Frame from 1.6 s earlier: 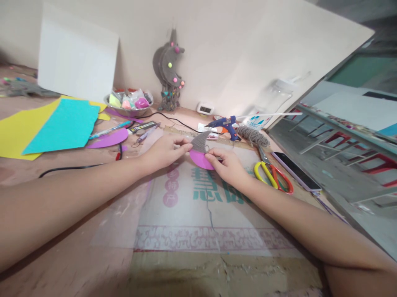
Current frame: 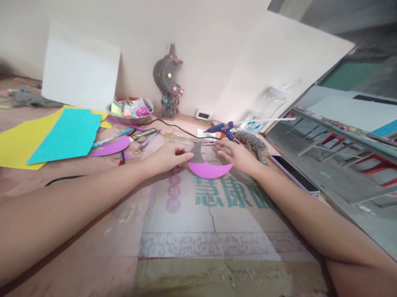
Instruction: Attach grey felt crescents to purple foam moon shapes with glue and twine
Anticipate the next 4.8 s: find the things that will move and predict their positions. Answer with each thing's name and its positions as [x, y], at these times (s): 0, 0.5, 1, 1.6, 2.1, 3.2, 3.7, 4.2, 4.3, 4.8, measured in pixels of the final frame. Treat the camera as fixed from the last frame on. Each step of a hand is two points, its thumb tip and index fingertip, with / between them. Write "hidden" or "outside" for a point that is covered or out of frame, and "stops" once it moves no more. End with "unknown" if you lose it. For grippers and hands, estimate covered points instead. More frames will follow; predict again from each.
small metal thread snips: [208, 144] [212, 140] [216, 135] [210, 170] [201, 161] [196, 163] stops
right hand: [219, 152]/[215, 143] [206, 144]/[200, 141] [213, 135]/[212, 139] [204, 174]/[196, 166] [205, 164]/[201, 158] [201, 167]/[202, 160] [200, 168]/[203, 164] [205, 165]/[204, 158] stops

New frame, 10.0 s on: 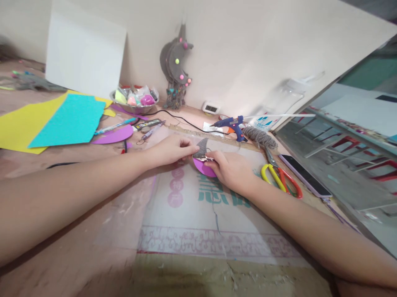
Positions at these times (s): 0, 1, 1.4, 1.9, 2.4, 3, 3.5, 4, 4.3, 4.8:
purple foam crescent partly wrapped in grey twine: [202, 165] [202, 163] [202, 158] [202, 156] [202, 157] [203, 157] [206, 163] [199, 161] stops
small metal thread snips: [205, 159] [217, 153] [218, 160] [219, 162] [237, 146] [229, 172] [230, 154] [221, 161] [221, 162] [220, 158]
left hand: [200, 148]/[188, 157] [200, 147]/[188, 157] [198, 142]/[188, 151] [198, 143]/[188, 153] [197, 144]/[191, 150] [203, 145]/[197, 143] [200, 152]/[199, 153] [202, 146]/[188, 158] [201, 153]/[189, 161] [202, 149]/[190, 155]
right hand: [207, 163]/[208, 157] [212, 163]/[214, 146] [220, 160]/[214, 159] [220, 159]/[215, 160] [226, 142]/[220, 148] [214, 166]/[211, 167] [214, 150]/[212, 150] [207, 158]/[209, 167] [207, 160]/[207, 167] [209, 162]/[207, 155]

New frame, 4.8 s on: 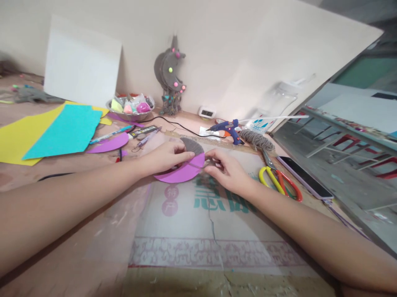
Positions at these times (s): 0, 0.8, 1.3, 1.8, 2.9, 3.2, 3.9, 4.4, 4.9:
small metal thread snips: [215, 163] [210, 155] [210, 154] [209, 156] [218, 164] [219, 164] [216, 164] [217, 162] [216, 159]
right hand: [204, 167]/[202, 159] [210, 160]/[207, 151] [211, 160]/[206, 152] [211, 159]/[205, 152] [206, 162]/[206, 167] [205, 163]/[206, 167] [204, 164]/[204, 169] [204, 162]/[206, 168] [208, 163]/[208, 160]

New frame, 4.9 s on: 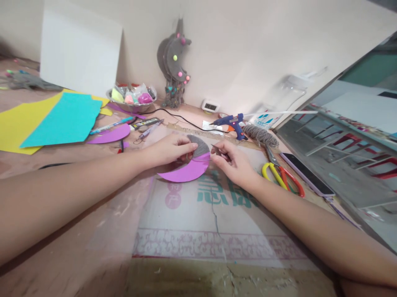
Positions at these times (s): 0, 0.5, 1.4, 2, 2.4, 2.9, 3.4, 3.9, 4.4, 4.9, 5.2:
purple foam crescent partly wrapped in grey twine: [197, 166] [193, 168] [193, 169] [193, 169] [193, 169] [194, 170] [194, 169] [193, 170] [195, 168] [200, 162] [203, 159]
small metal thread snips: [221, 153] [208, 159] [205, 160] [205, 160] [205, 160] [204, 160] [204, 160] [203, 160] [217, 159] [223, 153] [225, 150]
right hand: [212, 157]/[212, 155] [207, 163]/[206, 155] [206, 164]/[204, 157] [206, 164]/[205, 157] [205, 165]/[205, 157] [205, 165]/[204, 158] [206, 165]/[204, 158] [205, 166]/[203, 158] [211, 167]/[210, 152] [211, 152]/[213, 160] [214, 148]/[216, 155]

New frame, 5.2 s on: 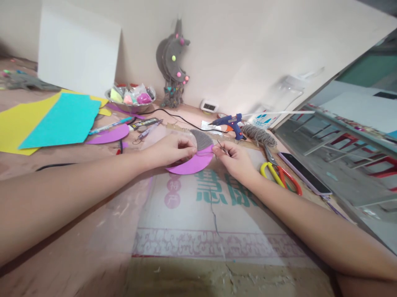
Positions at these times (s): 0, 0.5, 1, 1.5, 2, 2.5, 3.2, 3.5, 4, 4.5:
purple foam crescent partly wrapped in grey twine: [202, 159] [201, 160] [198, 162] [200, 162] [200, 163] [199, 165] [196, 168] stops
small metal thread snips: [224, 149] [223, 151] [220, 154] [221, 153] [221, 153] [219, 155] [206, 154] [205, 156] stops
left hand: [199, 153]/[191, 158] [194, 144]/[192, 147] [200, 152]/[188, 159] [197, 156]/[192, 161] [197, 156]/[190, 162] [199, 150]/[188, 161] stops
right hand: [213, 148]/[214, 155] [213, 149]/[214, 156] [209, 153]/[208, 159] [210, 151]/[210, 158] [210, 151]/[210, 158] [208, 154]/[208, 160] [208, 161]/[206, 148] [207, 162]/[207, 153] [206, 163]/[207, 155] [207, 163]/[206, 157]

